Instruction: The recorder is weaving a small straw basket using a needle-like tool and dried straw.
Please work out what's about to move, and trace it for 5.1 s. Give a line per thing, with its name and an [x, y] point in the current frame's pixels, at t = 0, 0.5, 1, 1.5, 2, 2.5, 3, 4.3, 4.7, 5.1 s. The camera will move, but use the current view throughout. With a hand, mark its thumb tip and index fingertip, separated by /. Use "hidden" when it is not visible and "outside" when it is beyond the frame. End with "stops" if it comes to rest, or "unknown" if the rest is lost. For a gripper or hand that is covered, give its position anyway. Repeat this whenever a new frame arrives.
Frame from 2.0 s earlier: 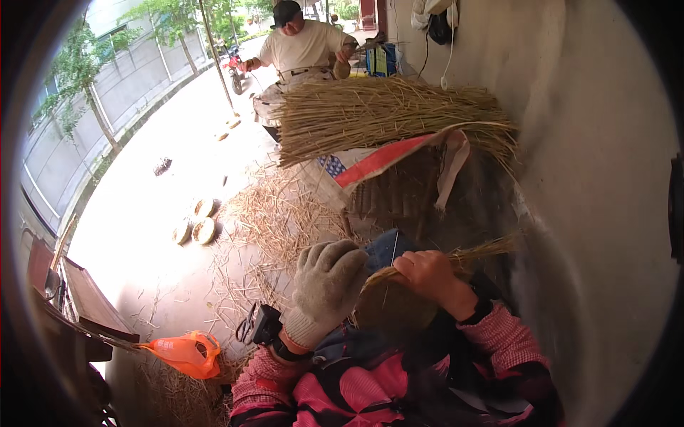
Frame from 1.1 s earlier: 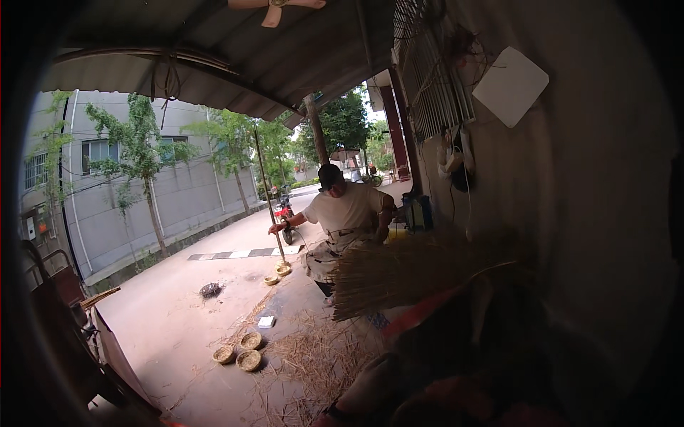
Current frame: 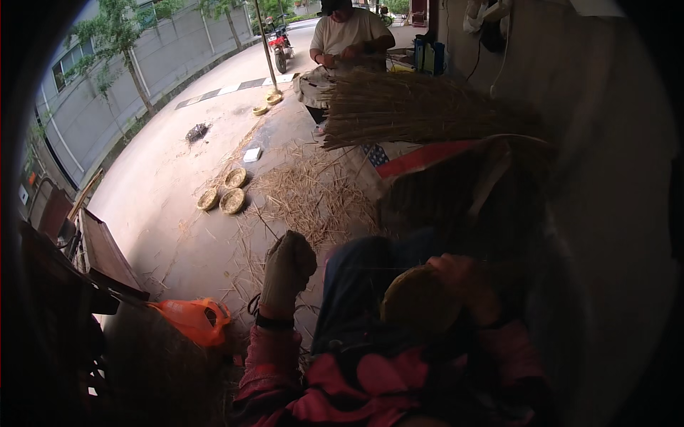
long metal needle: hidden hidden hidden hidden hidden [440, 242] [431, 244] [392, 259] [310, 231] [295, 233]
left hand: [289, 230]/[295, 248] [290, 234]/[299, 248] [377, 284]/[386, 268] [395, 289]/[402, 274] [414, 289]/[423, 265] [397, 248]/[406, 238] [415, 292]/[423, 276] [394, 253]/[398, 245] [333, 216]/[339, 232] [317, 230]/[315, 250]

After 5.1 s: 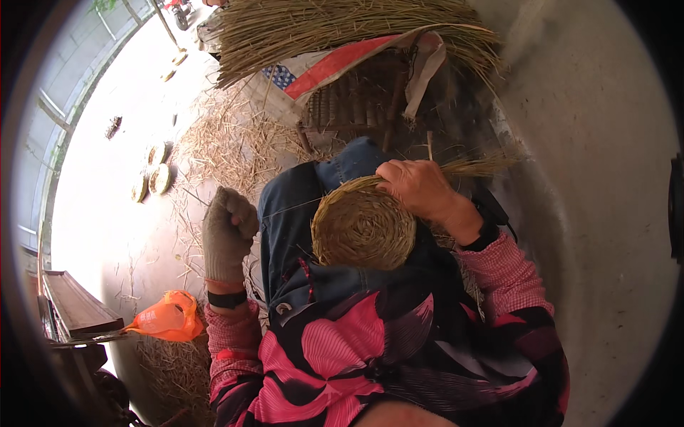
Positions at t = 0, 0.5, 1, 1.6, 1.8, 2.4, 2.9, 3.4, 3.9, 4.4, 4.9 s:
small coiled straw basket with loose straw tail: [363, 224] [353, 229] [352, 210] [362, 225] [364, 225] [382, 243] [369, 229] [360, 236] [365, 227] [363, 226] [373, 225]
long metal needle: [199, 200] [323, 76] [416, 263] hidden hidden hidden [372, 156] [296, 136] [304, 194] [239, 151] [362, 205]
left hand: [222, 185]/[227, 209] [368, 101]/[373, 104] [379, 257]/[382, 247] [321, 227]/[322, 209] [326, 225]/[325, 209] [372, 219]/[380, 188] [235, 176]/[224, 168] [286, 114]/[296, 119] [293, 191]/[286, 183] [286, 165]/[283, 167] [343, 200]/[339, 189]
right hand: [376, 186]/[385, 177] [361, 195]/[369, 190] [357, 193]/[368, 183] [359, 186]/[368, 177] [359, 186]/[369, 177] [357, 193]/[363, 183] [371, 193]/[381, 179] [361, 202]/[367, 191] [366, 194]/[373, 180] [359, 189]/[367, 179] [378, 191]/[386, 178]

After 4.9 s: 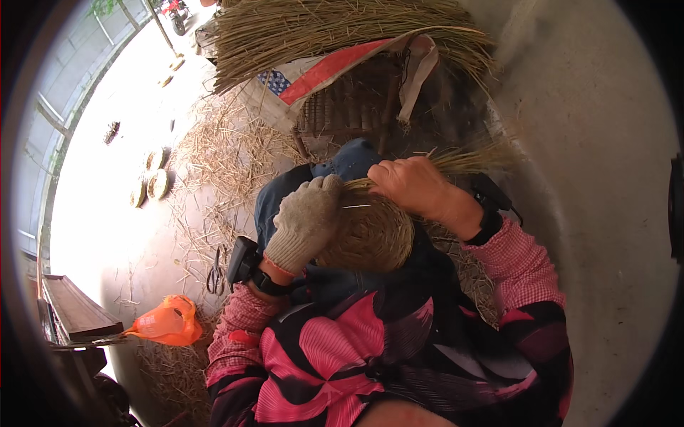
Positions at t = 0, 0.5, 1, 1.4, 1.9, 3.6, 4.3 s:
small coiled straw basket with loose straw tail: [367, 227] [363, 235] [342, 236] [336, 211] [352, 229] [369, 236] [354, 237]
long metal needle: [355, 207] [345, 216] [374, 239] [398, 257] [317, 201] hidden [303, 149]
left hand: [337, 203]/[332, 192] [329, 212]/[327, 197] [261, 138]/[271, 143] [372, 248]/[369, 236] [312, 203]/[301, 172] [355, 241]/[361, 214] [301, 131]/[300, 126]
right hand: [370, 193]/[378, 181] [368, 200]/[379, 196] [350, 197]/[358, 196] [346, 198]/[358, 191] [349, 193]/[360, 186] [349, 195]/[358, 187] [349, 207]/[358, 195]

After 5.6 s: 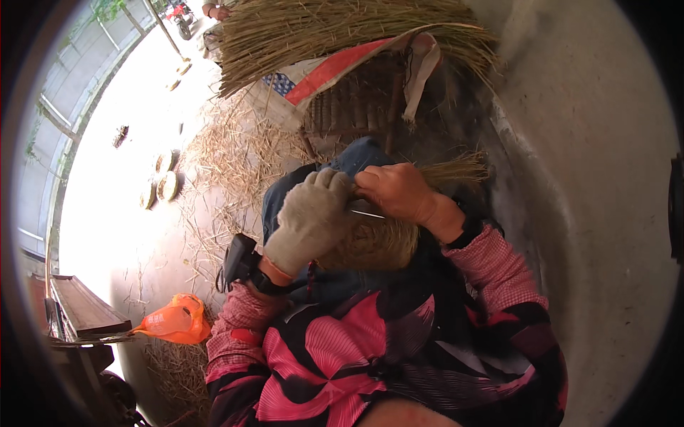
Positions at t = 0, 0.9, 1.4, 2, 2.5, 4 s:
small coiled straw basket with loose straw tail: [372, 234] [357, 230] [358, 226] [362, 225] [369, 230] [355, 236]
long metal needle: [367, 213] [246, 166] hidden hidden hidden [344, 171]
left hand: [348, 198]/[346, 187] [280, 167]/[291, 175] [273, 170]/[268, 158] [324, 224]/[325, 207] [349, 221]/[349, 195] [311, 175]/[310, 164]
right hand: [360, 194]/[364, 183] [368, 193]/[377, 189] [372, 189]/[378, 186] [368, 187]/[376, 185] [367, 187]/[372, 188] [344, 209]/[365, 192]

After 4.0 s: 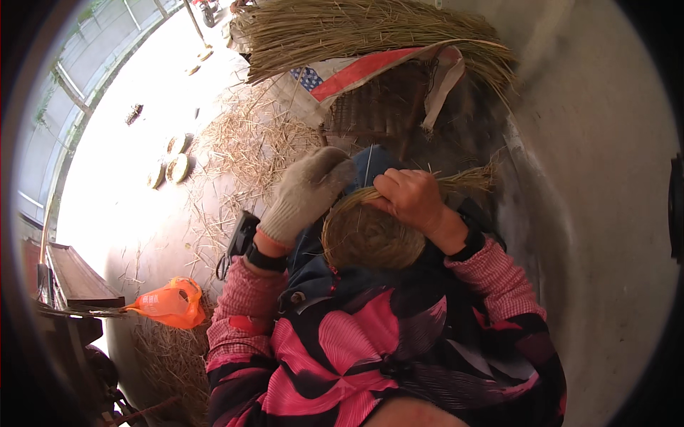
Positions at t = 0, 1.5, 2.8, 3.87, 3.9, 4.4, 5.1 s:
small coiled straw basket with loose straw tail: [372, 231] [367, 229] [380, 225] [392, 241] [393, 244] [380, 229] [380, 225]
long metal needle: [368, 167] hidden hidden hidden hidden [371, 150] [353, 174]
left hand: [336, 167]/[336, 156] [300, 147]/[308, 137] [349, 205]/[353, 189] [378, 201]/[380, 175] [388, 194]/[392, 163] [371, 174]/[375, 165] [346, 190]/[349, 182]
right hand: [364, 203]/[386, 189] [377, 194]/[386, 188] [379, 184]/[387, 180] [376, 188]/[380, 185] [375, 188]/[378, 186] [382, 189]/[390, 187] [382, 189]/[390, 184]

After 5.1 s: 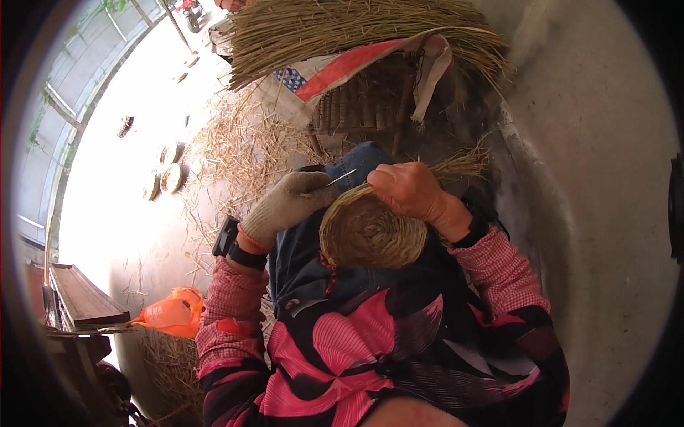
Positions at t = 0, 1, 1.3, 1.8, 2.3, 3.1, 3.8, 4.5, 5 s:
small coiled straw basket with loose straw tail: [372, 227] [376, 229] [380, 226] [377, 214] [382, 201] [371, 220] [354, 226] [349, 222] [401, 222]
left hand: [335, 194]/[338, 185] [346, 205]/[340, 189] [345, 205]/[340, 191] [290, 175]/[296, 178] [316, 220]/[317, 210] [354, 187]/[356, 158] [328, 185]/[330, 171] [328, 180]/[321, 167] [387, 181]/[385, 169]
right hand: [372, 190]/[380, 185] [365, 189]/[373, 183] [385, 187]/[392, 177] [394, 173]/[401, 174] [407, 162]/[416, 163] [379, 183]/[385, 173] [489, 184]/[488, 175] [574, 258]/[576, 255] [403, 181]/[407, 144]

